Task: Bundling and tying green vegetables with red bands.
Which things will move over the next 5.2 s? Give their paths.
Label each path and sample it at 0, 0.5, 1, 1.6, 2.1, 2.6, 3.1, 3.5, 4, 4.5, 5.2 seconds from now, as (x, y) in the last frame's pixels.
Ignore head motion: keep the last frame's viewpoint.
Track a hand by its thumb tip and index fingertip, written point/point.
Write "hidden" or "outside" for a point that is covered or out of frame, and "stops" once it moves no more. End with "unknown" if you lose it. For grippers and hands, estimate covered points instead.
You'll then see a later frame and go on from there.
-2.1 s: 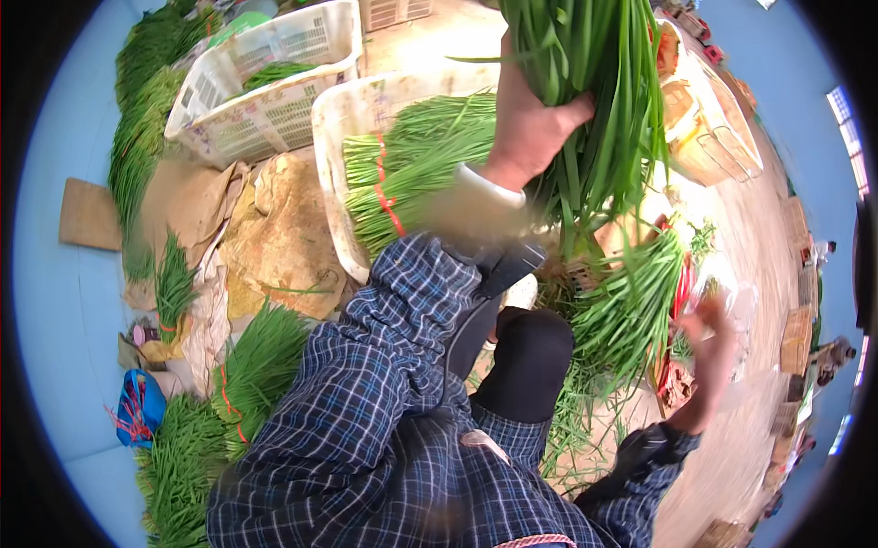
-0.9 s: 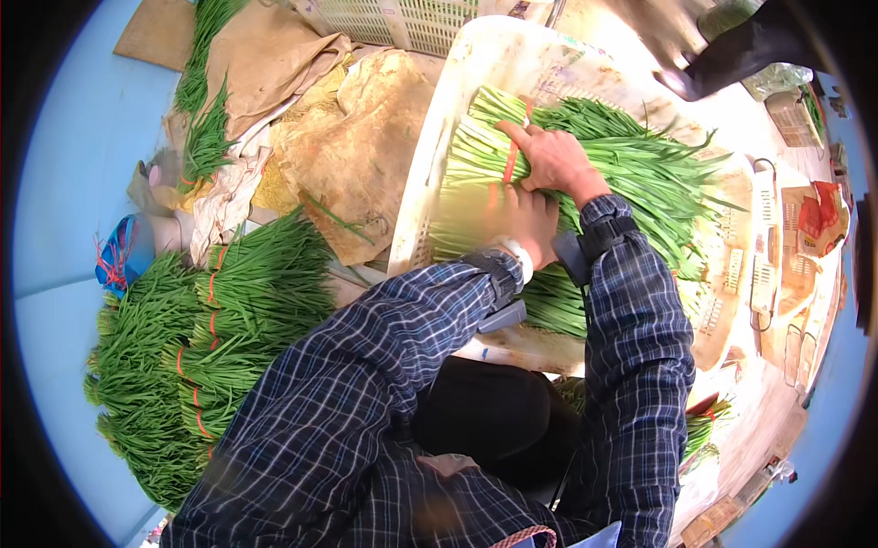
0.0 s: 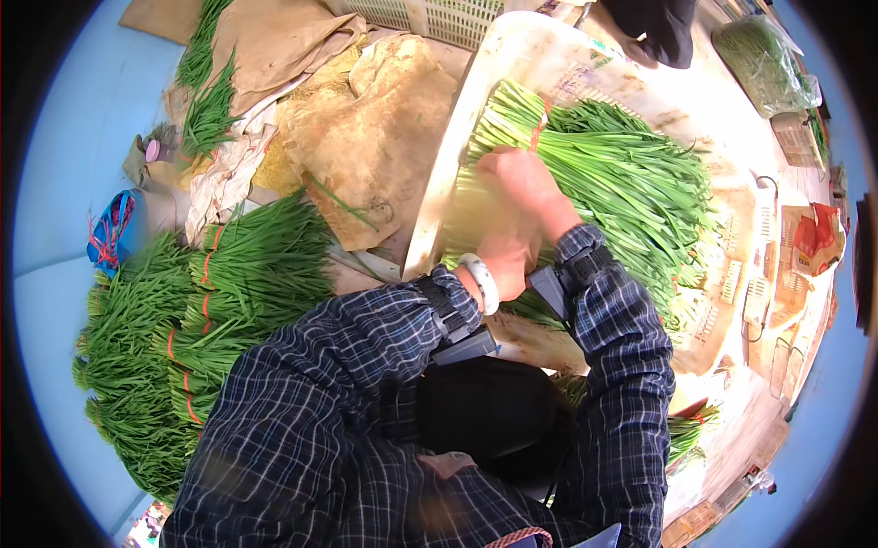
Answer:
chive bundle tied with red band: (549, 253) (542, 267) (548, 290) stops
reddish-brown rag: hidden hidden hidden (585, 512) (608, 487) (721, 378) (495, 177) (482, 165) (499, 147) (509, 149) (489, 118)
left hand: (512, 281)/(536, 229) (507, 288)/(521, 240) (515, 287)/(537, 229) (489, 263)/(517, 210) (498, 262)/(527, 210) (513, 282)/(530, 222) (522, 265)/(537, 219) (532, 271)/(538, 222) (525, 266)/(536, 226) (522, 274)/(537, 232) (521, 270)/(542, 232)
right hand: (484, 172)/(484, 166) (480, 185)/(464, 176) (695, 407)/(696, 402) (612, 519)/(605, 517) (623, 481)/(621, 475) (708, 382)/(716, 361) (483, 174)/(481, 169) (489, 171)/(484, 163) (514, 143)/(505, 143) (518, 146)/(509, 144) (511, 128)/(492, 123)

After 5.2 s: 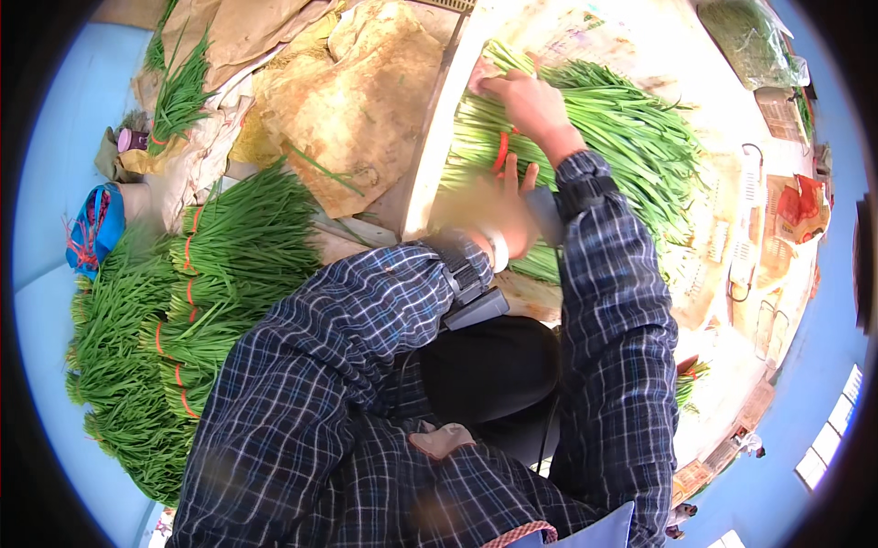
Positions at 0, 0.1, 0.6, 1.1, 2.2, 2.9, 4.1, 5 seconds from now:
reddish-brown rag: (483, 77) (498, 94) (478, 151) (473, 147) (471, 83) (685, 469) hidden hidden
left hand: (515, 228)/(534, 189) (515, 228)/(530, 189) (521, 232)/(520, 211) (525, 235)/(530, 225) (517, 226)/(535, 186) (565, 158)/(577, 115) (218, 234)/(213, 248) (197, 211)/(193, 203)
right hand: (504, 87)/(484, 82) (520, 98)/(502, 96) (485, 164)/(476, 162) (483, 163)/(482, 156) (497, 84)/(488, 84) (678, 490)/(687, 481) (670, 396)/(690, 382) (719, 351)/(764, 316)

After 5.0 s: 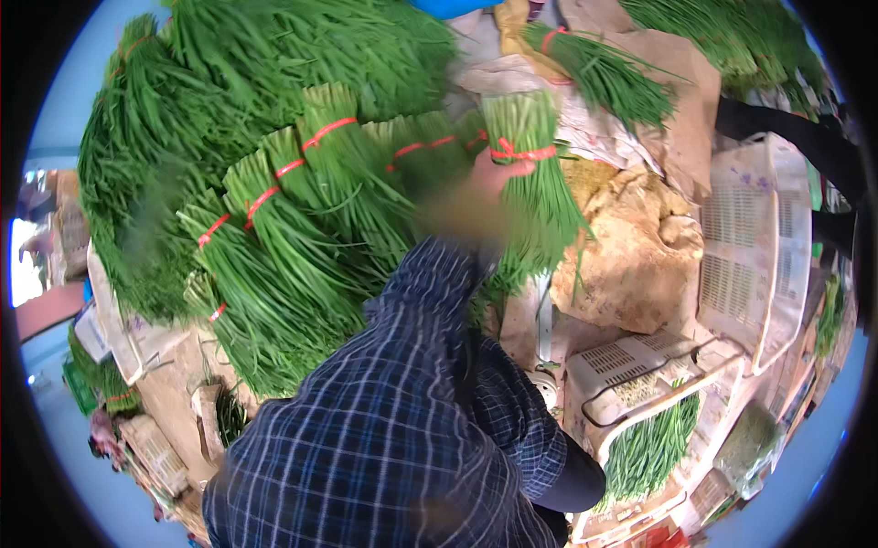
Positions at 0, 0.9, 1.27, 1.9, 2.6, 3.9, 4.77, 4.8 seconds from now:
chive bundle tied with red band: (532, 199) (657, 359) (647, 371) (645, 318) (692, 349) (658, 387) (652, 378) (649, 375)
left hand: (520, 162)/(510, 138) (669, 389)/(701, 357) (664, 381)/(699, 342) (682, 286)/(699, 268) (752, 359)/(764, 343) (713, 408)/(730, 375) (666, 429)/(705, 402) (664, 427)/(702, 400)
right hand: (635, 539)/(655, 540) (719, 408)/(759, 387) (718, 414)/(726, 399) outside (656, 468)/(671, 473) (662, 415)/(681, 373) (715, 443)/(722, 441) (717, 442)/(722, 439)

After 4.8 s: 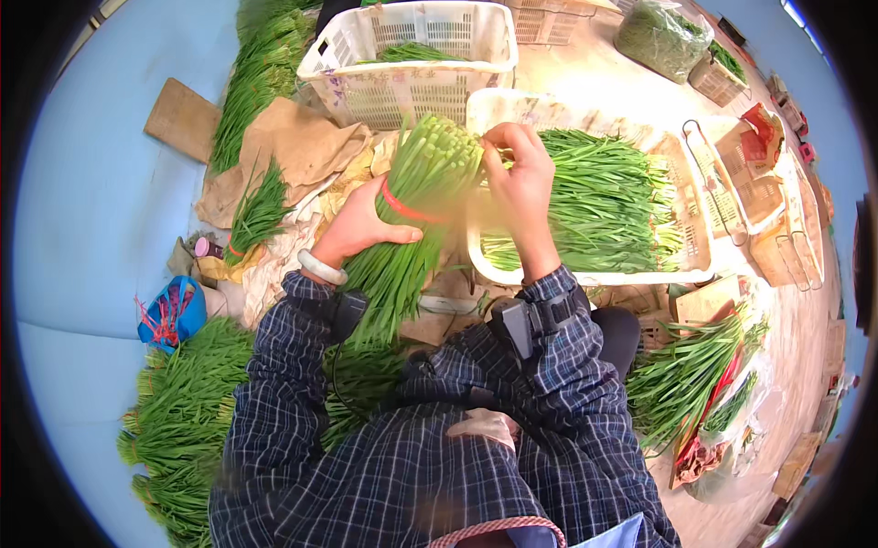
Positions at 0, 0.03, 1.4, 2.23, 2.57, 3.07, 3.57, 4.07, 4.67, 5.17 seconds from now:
chive bundle tied with red band: (409, 233) (409, 236) (385, 193) (372, 190) (361, 183) (357, 181) (367, 180) (353, 177) (349, 178) (336, 174)
left hand: (420, 231)/(421, 175) (420, 232)/(422, 177) (373, 145)/(367, 120) (351, 135)/(340, 120) (335, 143)/(323, 127) (324, 151)/(312, 133) (341, 155)/(325, 135) (321, 153)/(305, 140) (321, 157)/(298, 142) (313, 156)/(279, 144)
right hand: (489, 140)/(490, 130) (494, 135)/(494, 127) (410, 151)/(417, 151) (411, 168)/(413, 167) (402, 218)/(395, 210) (389, 210)/(394, 204) (422, 166)/(415, 172) (395, 220)/(397, 206) (391, 202)/(398, 200) (373, 226)/(377, 219)

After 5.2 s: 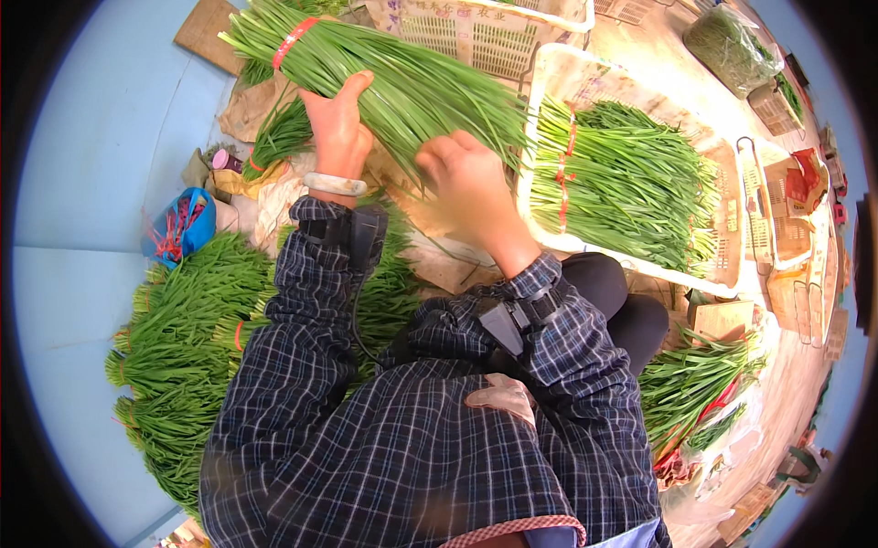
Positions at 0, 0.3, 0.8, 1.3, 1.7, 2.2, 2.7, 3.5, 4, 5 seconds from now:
chive bundle tied with red band: (391, 93) (390, 96) (387, 104) (400, 120) (383, 101) (370, 106) (381, 94) (365, 107) (357, 106) (401, 132)
left hand: (368, 70)/(329, 52) (356, 72)/(323, 55) (319, 60)/(330, 43) (365, 106)/(363, 84) (331, 89)/(360, 72) (329, 100)/(344, 76) (341, 96)/(357, 68) (321, 95)/(333, 78) (315, 100)/(328, 81) (349, 103)/(354, 83)
right hand: (424, 157)/(429, 150) (462, 163)/(453, 144) (448, 122)/(458, 80) (463, 102)/(461, 78) (431, 159)/(385, 145) (471, 166)/(472, 156) (447, 118)/(443, 124) (466, 124)/(462, 128) (472, 129)/(473, 105) (458, 119)/(459, 81)

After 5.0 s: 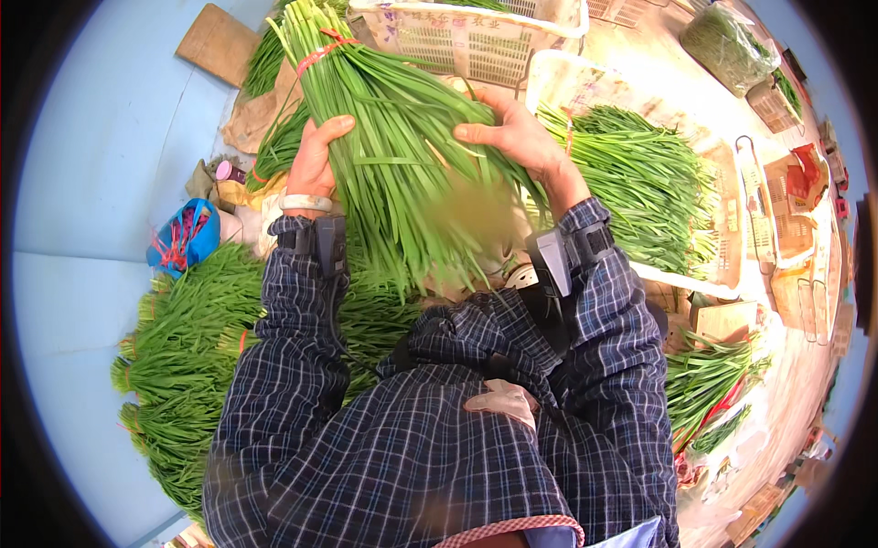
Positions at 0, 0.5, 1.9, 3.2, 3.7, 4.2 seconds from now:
chive bundle tied with red band: (398, 144) (370, 118) (406, 100) (414, 97) (400, 104) (422, 95)
left hand: (347, 116)/(351, 96) (342, 113)/(335, 81) (384, 79)/(362, 55) (407, 80)/(356, 61) (366, 74)/(350, 61) (384, 77)/(352, 61)
right hand: (452, 130)/(454, 92) (514, 165)/(527, 118) (449, 123)/(456, 123) (444, 106)/(438, 106) (425, 214)/(423, 209) (414, 153)/(407, 145)

